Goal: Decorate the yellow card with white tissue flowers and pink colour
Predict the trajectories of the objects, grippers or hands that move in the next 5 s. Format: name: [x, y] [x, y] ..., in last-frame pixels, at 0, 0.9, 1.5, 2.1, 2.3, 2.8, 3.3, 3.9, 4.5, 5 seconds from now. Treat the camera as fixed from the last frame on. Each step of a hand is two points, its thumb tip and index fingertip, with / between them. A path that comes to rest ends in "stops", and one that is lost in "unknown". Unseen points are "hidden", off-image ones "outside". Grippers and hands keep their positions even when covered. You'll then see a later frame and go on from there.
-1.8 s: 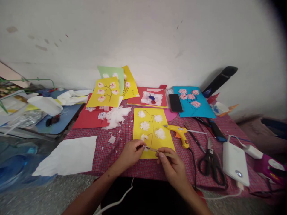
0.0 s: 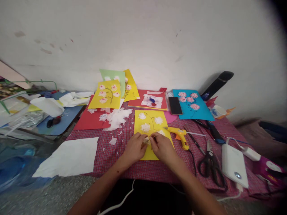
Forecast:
thin wooden-handled brush: [153, 138] [163, 158] [163, 162] [164, 165] stops
yellow hot glue gun: [179, 134] [179, 134] [179, 134] [190, 133] [188, 137] [158, 144] stops
small white tissue piece: [148, 140] [147, 141] [143, 145] stops
left hand: [145, 144]/[148, 139] [145, 142]/[145, 145] [140, 145]/[140, 147] [141, 146]/[141, 144] stops
right hand: [151, 138]/[149, 140] [165, 163]/[159, 157] [164, 168]/[163, 156] [187, 141]/[186, 140] [183, 147]/[181, 145] [158, 149]/[160, 156] [158, 148]/[161, 155] [158, 148]/[162, 155] [157, 151]/[165, 160] [158, 150]/[163, 158]

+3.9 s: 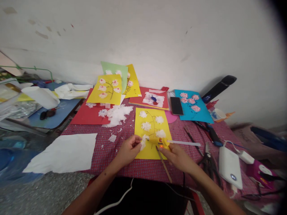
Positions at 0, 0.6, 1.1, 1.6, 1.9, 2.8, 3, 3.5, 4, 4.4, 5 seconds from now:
thin wooden-handled brush: [164, 165] [164, 165] [164, 165] [164, 165] [164, 165] [164, 165] [164, 165] [162, 159] [163, 159] [164, 156] [164, 152]
yellow hot glue gun: [161, 142] [160, 144] [161, 143] [166, 145] [162, 143] [183, 137] [181, 134] [179, 136] stops
small white tissue piece: [143, 144] [142, 144] [143, 144] [142, 144] [143, 144] [142, 143] [143, 142] [143, 142] [144, 143] [146, 146] [148, 150]
left hand: [141, 145]/[142, 141] [141, 144]/[142, 141] [141, 144]/[141, 141] [141, 144]/[141, 141] [141, 144]/[141, 141] [141, 143]/[141, 141] [141, 144]/[141, 141] [141, 143]/[141, 141] [143, 144]/[143, 140] [146, 145]/[146, 141] [145, 152]/[148, 146]
right hand: [159, 148]/[163, 155] [159, 150]/[166, 160] [160, 149]/[164, 158] [163, 151]/[165, 157] [161, 149]/[165, 157] [182, 138]/[181, 144] [179, 134]/[178, 140] [163, 163]/[163, 158] [165, 161]/[159, 155] [160, 158]/[155, 153] [162, 150]/[157, 152]

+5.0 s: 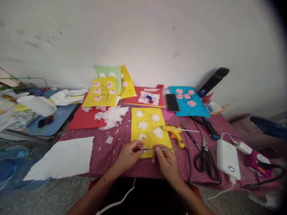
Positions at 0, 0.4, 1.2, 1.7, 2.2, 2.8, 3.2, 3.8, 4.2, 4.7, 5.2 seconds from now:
thin wooden-handled brush: [158, 149] [157, 154] [155, 141] [149, 130] [148, 131] [150, 130] [151, 130] [162, 138] [165, 150] [166, 151] [153, 158]
small white tissue piece: [144, 149] [145, 154] [145, 138] hidden hidden hidden hidden [142, 137] stops
small white tissue piece: [109, 140] [109, 140] [109, 140] [109, 140] [109, 140] [109, 140] [109, 140] [109, 140] [109, 140] [106, 142] [133, 146]
left hand: [142, 151]/[145, 145] [142, 154]/[144, 156] [144, 142]/[144, 144] [144, 137]/[143, 141] [142, 136]/[142, 140] [144, 137]/[143, 141] [144, 137]/[143, 141] [132, 144]/[138, 138] [106, 141]/[108, 138] [109, 143]/[109, 144] [132, 142]/[136, 143]
right hand: [157, 148]/[153, 150] [154, 155]/[151, 154] [148, 142]/[147, 144] [146, 133]/[148, 136] [145, 134]/[147, 137] [147, 133]/[147, 136] [147, 133]/[147, 136] [161, 138]/[160, 138] [161, 149]/[160, 149] [162, 150]/[160, 148] [147, 157]/[143, 156]

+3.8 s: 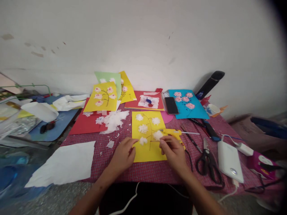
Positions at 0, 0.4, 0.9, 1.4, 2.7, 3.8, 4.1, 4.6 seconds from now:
thin wooden-handled brush: [163, 142] [167, 153] [168, 154] [155, 161] [155, 149] [151, 136] [149, 137] [148, 139]
small white tissue piece: [110, 144] [110, 144] [107, 146] [135, 150] [147, 152] hidden hidden [143, 142]
left hand: [134, 148]/[140, 142] [108, 146]/[110, 142] [111, 147]/[111, 148] [134, 145]/[137, 147] [146, 155]/[147, 155] [144, 142]/[148, 143] [143, 142]/[148, 140] [139, 143]/[144, 140]
right hand: [162, 141]/[161, 141] [162, 153]/[161, 153] [163, 154]/[162, 152] [148, 161]/[145, 160] [149, 149]/[150, 154] [146, 138]/[147, 141] [145, 140]/[146, 142] [145, 141]/[146, 142]

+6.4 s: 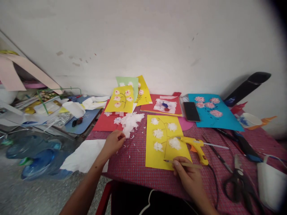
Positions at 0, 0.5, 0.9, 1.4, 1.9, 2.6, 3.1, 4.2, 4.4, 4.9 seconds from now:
thin wooden-handled brush: [183, 164] [183, 164] [183, 164] [174, 166] [171, 166] [177, 169] [166, 147] stops
small white tissue piece: hidden hidden [123, 131] [147, 147] [151, 152] [160, 170] hidden [158, 146] stops
left hand: [124, 138]/[124, 140] [128, 134]/[127, 132] [124, 132]/[124, 134] [145, 149]/[141, 151] [150, 155]/[147, 158] [157, 171]/[158, 173] [161, 151]/[160, 152] [158, 154]/[155, 155] [157, 152]/[155, 154] [157, 147]/[155, 150]
right hand: [175, 161]/[173, 163] [174, 162]/[173, 163] [176, 161]/[174, 163] [169, 167]/[162, 163] [165, 165]/[160, 162] [167, 168]/[167, 177] [165, 149]/[161, 150] [163, 148]/[160, 148] stops

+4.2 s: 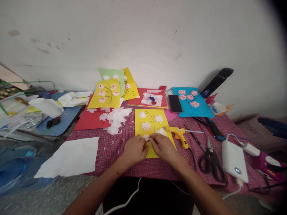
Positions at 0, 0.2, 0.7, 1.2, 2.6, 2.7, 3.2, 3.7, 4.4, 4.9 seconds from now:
thin wooden-handled brush: [152, 137] [153, 137] [153, 137] [153, 137] [165, 137] [163, 139] [158, 138] [168, 143] [169, 149] [168, 152]
small white tissue piece: hidden hidden hidden hidden hidden hidden hidden hidden [113, 131] [120, 141]
left hand: [146, 146]/[144, 147] [145, 144]/[144, 146] [145, 139]/[144, 142] [144, 144]/[144, 143] [145, 140]/[144, 142] [145, 141]/[144, 142] [145, 140]/[144, 142] [143, 142]/[145, 140] [109, 131]/[108, 132] [117, 139]/[114, 143]
right hand: [151, 139]/[148, 140] [150, 138]/[148, 140] [150, 138]/[148, 140] [151, 138]/[149, 140] [163, 136]/[160, 138] [161, 139]/[159, 141] [157, 138]/[154, 139] [166, 143]/[164, 145] [166, 149]/[164, 148] [163, 153]/[160, 150]

